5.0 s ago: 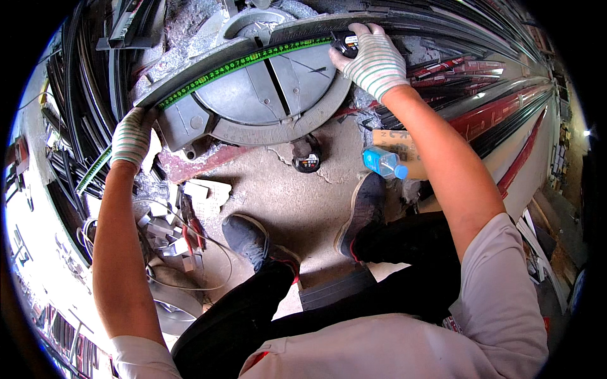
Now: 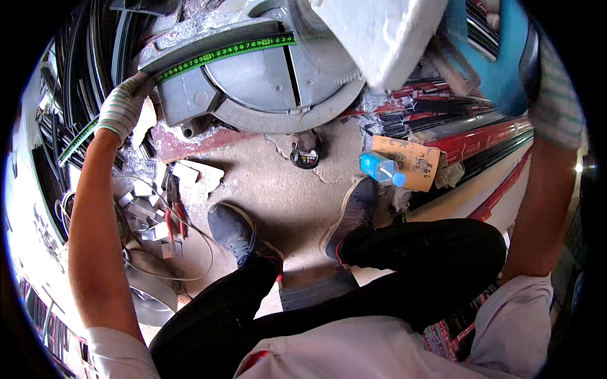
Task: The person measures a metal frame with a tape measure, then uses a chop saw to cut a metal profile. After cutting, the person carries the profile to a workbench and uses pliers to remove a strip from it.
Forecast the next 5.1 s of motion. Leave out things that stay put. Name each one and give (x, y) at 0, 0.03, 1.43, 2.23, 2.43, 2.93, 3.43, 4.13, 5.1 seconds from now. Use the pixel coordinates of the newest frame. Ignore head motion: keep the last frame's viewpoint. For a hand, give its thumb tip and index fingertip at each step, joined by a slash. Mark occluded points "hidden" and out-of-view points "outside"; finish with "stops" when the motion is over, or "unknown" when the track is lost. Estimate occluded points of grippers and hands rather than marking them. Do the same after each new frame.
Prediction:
chop saw head with teal handle: (408, 33) (411, 36) (403, 59) (387, 43) (385, 44) (386, 46) (388, 49) (382, 45) (387, 48)

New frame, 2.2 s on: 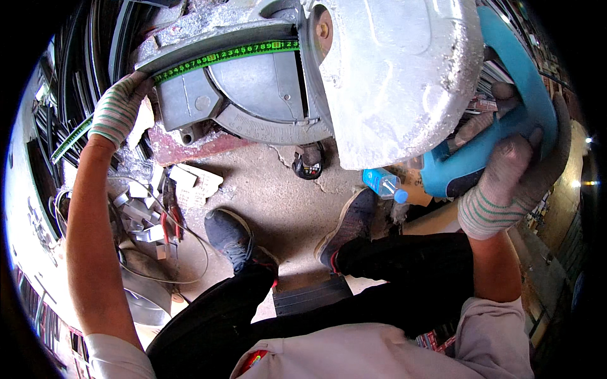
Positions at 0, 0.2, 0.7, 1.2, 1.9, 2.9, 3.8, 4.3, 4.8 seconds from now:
long dark metal profile: (188, 53) (187, 54) (187, 54) (187, 54) (187, 54) (187, 54) (189, 54) (197, 53) (204, 49)
chop saw head with teal handle: (429, 87) (426, 87) (424, 87) (423, 86) (422, 87) (425, 88) (446, 49) outside outside
right hand: (509, 146)/(557, 99) (508, 150)/(555, 97) (514, 152)/(548, 96) (511, 144)/(546, 97) (509, 153)/(546, 97) (516, 149)/(540, 91) unknown

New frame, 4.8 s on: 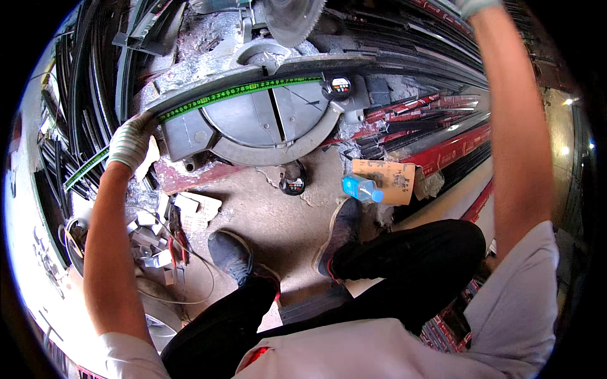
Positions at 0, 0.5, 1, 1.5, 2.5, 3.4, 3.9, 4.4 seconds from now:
black tape measure with green blade: (338, 88) (325, 84) (318, 78) (318, 81) (333, 177) (300, 215) (286, 231) (286, 231)
long dark metal profile: (190, 96) (184, 101) (178, 102) (184, 103) (184, 96) (183, 97) stops

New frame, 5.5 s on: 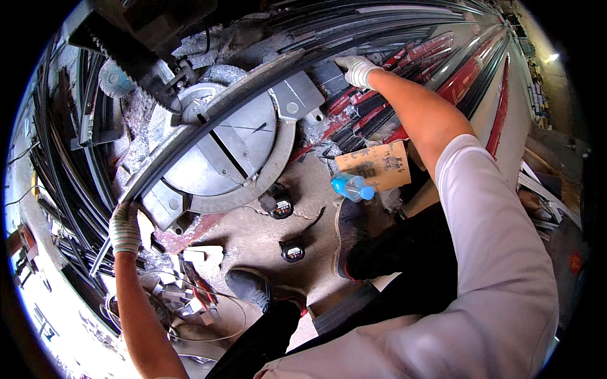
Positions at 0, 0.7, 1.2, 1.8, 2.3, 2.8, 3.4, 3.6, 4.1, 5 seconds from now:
chop saw head with teal handle: (133, 47) (133, 47) (174, 33) (238, 22) (259, 49) (263, 77) (265, 86) (266, 88) (265, 92) (265, 94)
left hand: (133, 202)/(134, 201) (138, 196)/(137, 196) (140, 194)/(139, 190) stops
right hand: (348, 74)/(335, 63) outside unknown

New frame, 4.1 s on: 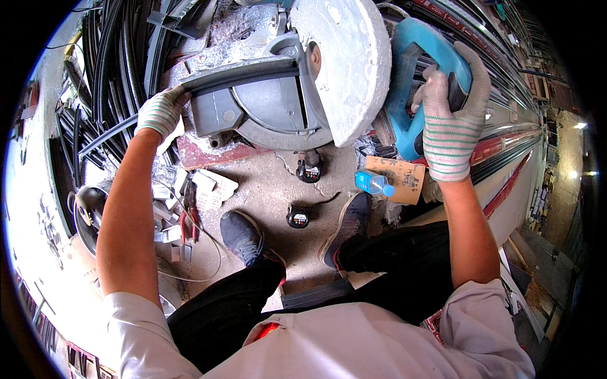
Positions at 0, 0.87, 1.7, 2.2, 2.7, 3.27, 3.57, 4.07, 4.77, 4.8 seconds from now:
right hand: (433, 74)/(455, 49) (430, 82)/(450, 55) (430, 83)/(453, 58) (428, 84)/(453, 59) (428, 85)/(453, 60) (427, 87)/(450, 63) (427, 88)/(451, 63) (424, 91)/(450, 65) stops

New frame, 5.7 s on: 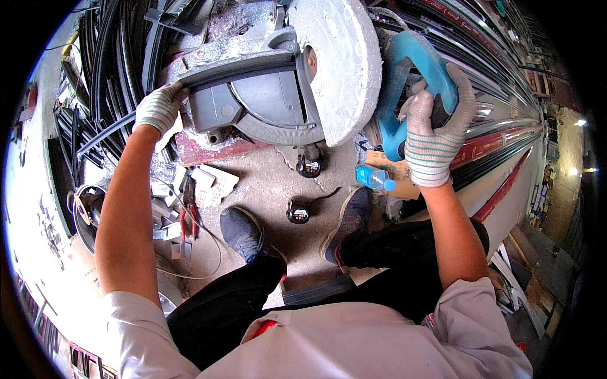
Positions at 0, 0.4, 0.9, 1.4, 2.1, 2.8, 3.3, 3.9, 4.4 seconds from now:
long dark metal profile: (214, 77) (214, 77) (214, 77) (215, 76) (214, 77) (213, 74) (199, 91) (179, 179) (196, 208)
chop saw head with teal handle: (355, 75) (354, 76) (352, 77) (351, 78) (350, 79) (348, 88) (365, 90) (342, 36) outside
left hand: (185, 90)/(181, 88) (185, 91)/(181, 87) (185, 91)/(182, 88) (184, 90)/(182, 88) (183, 91)/(181, 88) (184, 89)/(180, 85) (161, 113)/(158, 112) (145, 211)/(143, 205) (159, 244)/(157, 238)
right hand: (418, 94)/(445, 70) (418, 95)/(444, 72) (415, 100)/(442, 76) (412, 102)/(441, 79) (411, 104)/(441, 83) (401, 110)/(434, 92) (441, 40)/(459, 16) unknown

